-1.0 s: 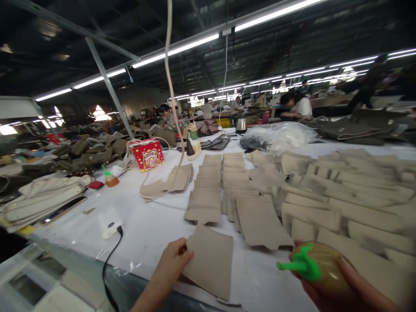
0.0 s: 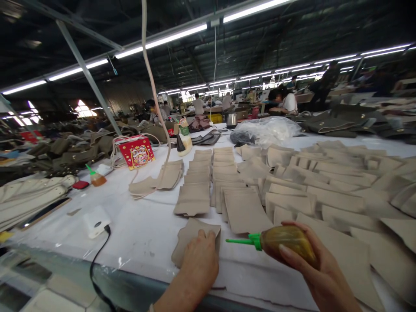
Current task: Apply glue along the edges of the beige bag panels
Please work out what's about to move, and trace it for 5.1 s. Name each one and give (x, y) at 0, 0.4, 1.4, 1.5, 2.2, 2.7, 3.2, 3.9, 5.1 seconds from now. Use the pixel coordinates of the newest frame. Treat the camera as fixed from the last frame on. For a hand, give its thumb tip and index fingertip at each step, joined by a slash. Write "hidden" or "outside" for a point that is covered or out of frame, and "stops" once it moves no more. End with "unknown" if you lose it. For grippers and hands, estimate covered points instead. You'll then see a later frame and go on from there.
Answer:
glue bottle with green nozzle: (284, 244) (257, 233) (257, 236) (257, 236) (256, 240) (256, 240) (253, 260) (253, 250) (255, 251)
right hand: (279, 239)/(282, 223) (251, 234)/(258, 216) (250, 235)/(257, 218) (251, 236)/(257, 219) (250, 239)/(254, 221) (251, 246)/(255, 226) (250, 260)/(253, 236) (249, 254)/(254, 235) (250, 252)/(254, 233)

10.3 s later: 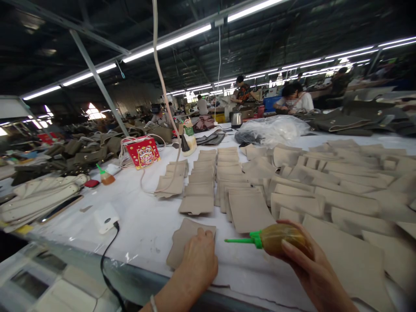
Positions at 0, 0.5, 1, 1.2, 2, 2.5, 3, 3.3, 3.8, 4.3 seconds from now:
glue bottle with green nozzle: (283, 242) (247, 232) (245, 228) (246, 235) (246, 238) (243, 260) (245, 257) (247, 250) (242, 258) (243, 258)
left hand: (210, 256)/(212, 244) (200, 247)/(212, 230) (203, 246)/(212, 233) stops
right hand: (280, 239)/(280, 222) (242, 235)/(247, 215) (239, 232)/(245, 215) (239, 234)/(245, 217) (240, 243)/(245, 225) (238, 257)/(242, 236) (240, 260)/(244, 238) (241, 258)/(244, 235) (240, 261)/(240, 235) (239, 263)/(241, 237)

